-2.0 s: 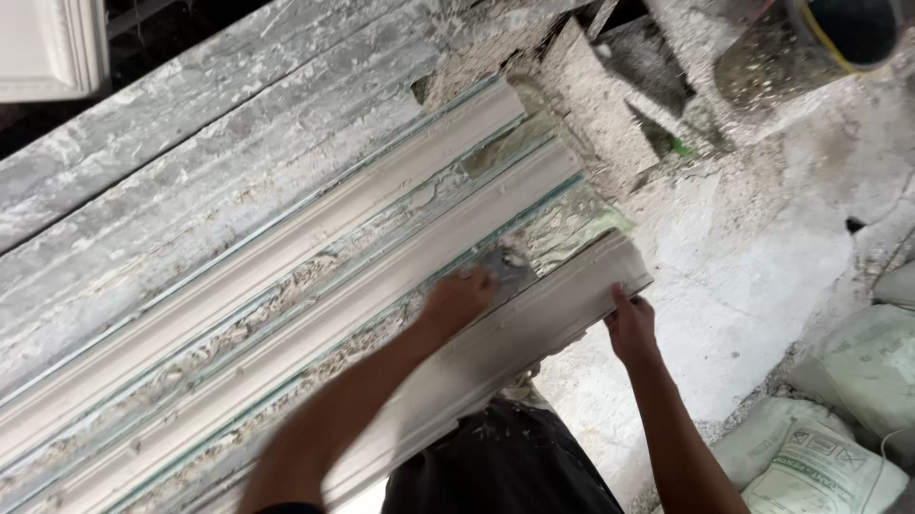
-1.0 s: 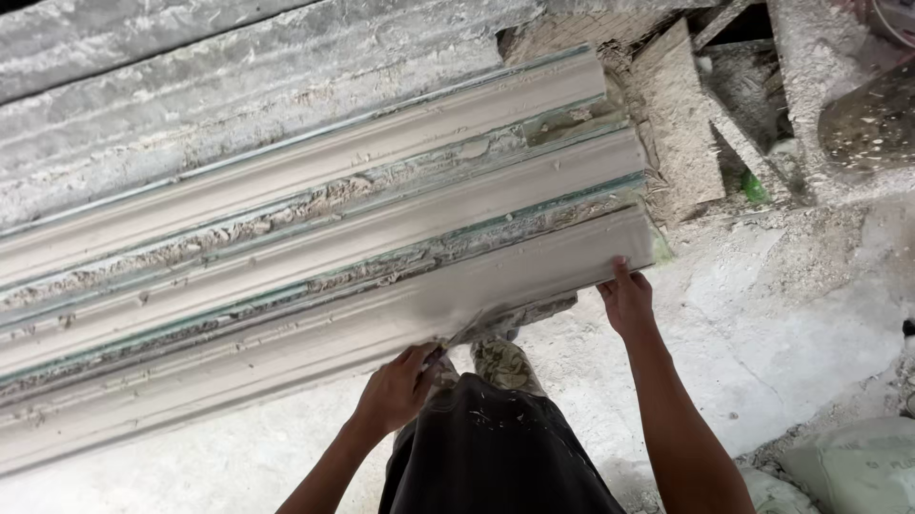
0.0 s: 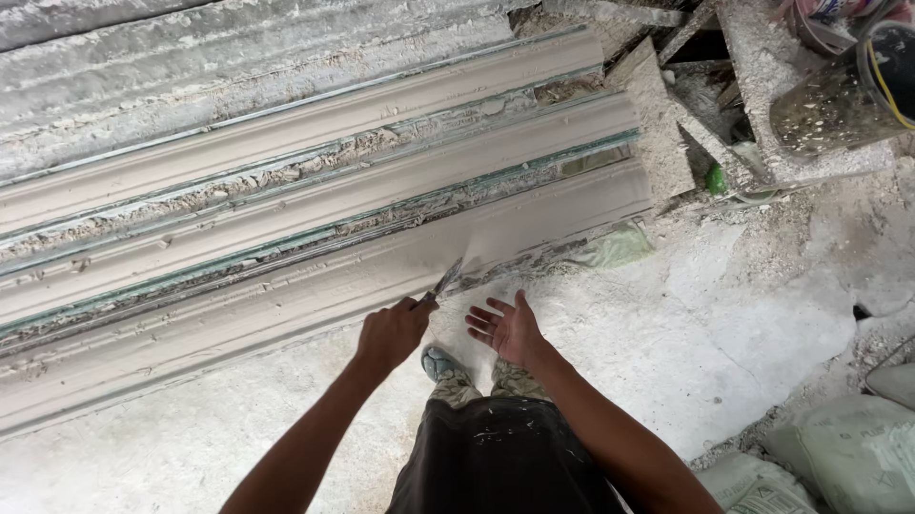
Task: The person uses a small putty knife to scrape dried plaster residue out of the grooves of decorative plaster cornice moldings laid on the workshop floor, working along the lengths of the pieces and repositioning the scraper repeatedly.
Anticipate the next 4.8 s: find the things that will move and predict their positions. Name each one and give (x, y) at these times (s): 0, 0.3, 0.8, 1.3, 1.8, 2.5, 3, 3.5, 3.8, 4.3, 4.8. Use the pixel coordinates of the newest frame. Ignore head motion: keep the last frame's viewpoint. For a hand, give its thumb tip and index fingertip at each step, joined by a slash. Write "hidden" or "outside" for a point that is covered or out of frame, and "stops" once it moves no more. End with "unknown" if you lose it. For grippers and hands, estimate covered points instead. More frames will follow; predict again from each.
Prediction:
small putty knife: (445, 281) (444, 277) (442, 289) (448, 287) (466, 279) (455, 281) (516, 261) (554, 251) (556, 242) (575, 233) (577, 239)
left hand: (424, 316)/(433, 306) (418, 309)/(428, 299) (427, 316)/(436, 306) (434, 319)/(442, 308) (445, 310)/(452, 298) (435, 313)/(445, 300) (509, 282)/(515, 274) (539, 278)/(544, 268) (551, 274)/(556, 266) (550, 263)/(559, 255) (565, 266)/(572, 260)
right hand: (521, 288)/(484, 299) (516, 281)/(484, 294) (517, 288)/(485, 299) (515, 290)/(488, 302) (520, 287)/(489, 296) (578, 280)/(550, 283) (592, 251)/(562, 257) (628, 233)/(600, 236) (635, 208)/(607, 207) (636, 202)/(604, 207) (643, 201)/(605, 208)

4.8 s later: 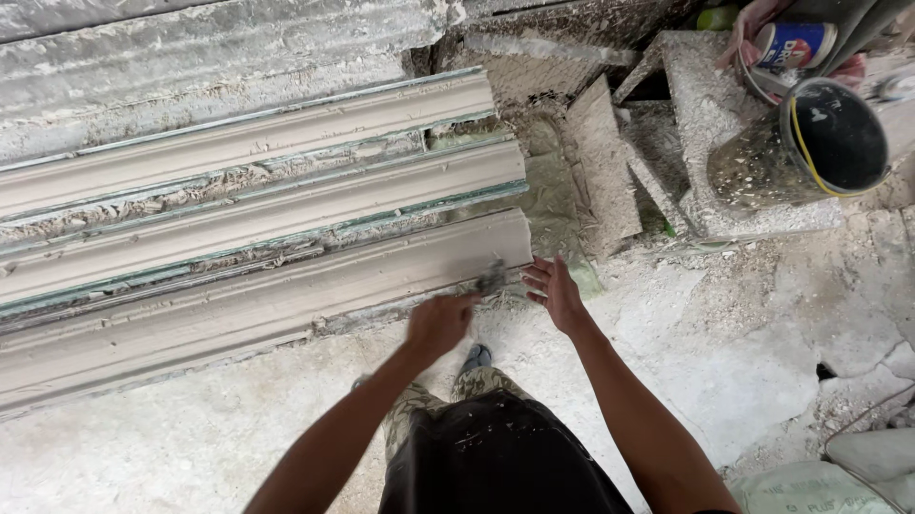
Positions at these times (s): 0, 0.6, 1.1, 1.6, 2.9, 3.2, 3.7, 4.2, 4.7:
small putty knife: (488, 283) (491, 281) (508, 278) (573, 310) (535, 293) (560, 301) (533, 284) (550, 277) (571, 279)
left hand: (472, 310)/(483, 303) (479, 305)/(490, 298) (493, 312)/(499, 298) (463, 258)/(460, 234) (444, 266)/(444, 244) (445, 267)/(445, 244) (448, 264)/(447, 241) stops
right hand: (558, 248)/(527, 250) (541, 290)/(538, 300) (545, 303)/(523, 302) (582, 337)/(581, 323) (561, 316)/(562, 305) (564, 314)/(566, 306) (556, 309)/(559, 303) (566, 300)/(569, 292) (566, 292)/(567, 284)

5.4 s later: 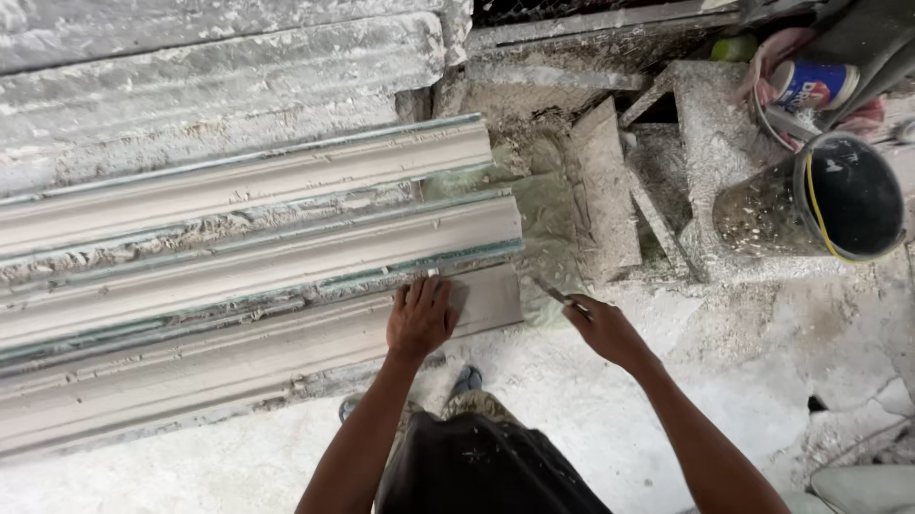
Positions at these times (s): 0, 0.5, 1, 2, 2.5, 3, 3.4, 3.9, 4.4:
small putty knife: (553, 293) (546, 279) (464, 274) outside outside outside outside outside outside
left hand: (449, 307)/(445, 286) (460, 301)/(453, 278) (471, 313)/(488, 313) outside outside outside outside outside outside
right hand: (554, 303)/(557, 299) (553, 292)/(561, 283) (496, 334)/(486, 299) (151, 419)/(151, 420) outside outside outside outside outside

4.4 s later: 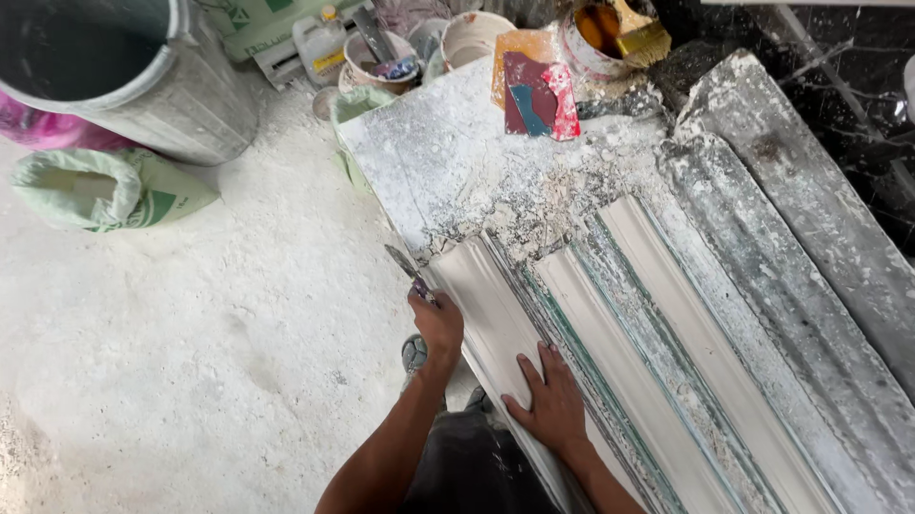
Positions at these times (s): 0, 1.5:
small putty knife: (410, 273) (460, 317)
left hand: (437, 287)/(419, 286) (477, 341)/(454, 324)
right hand: (507, 398)/(523, 357) (474, 335)/(480, 300)

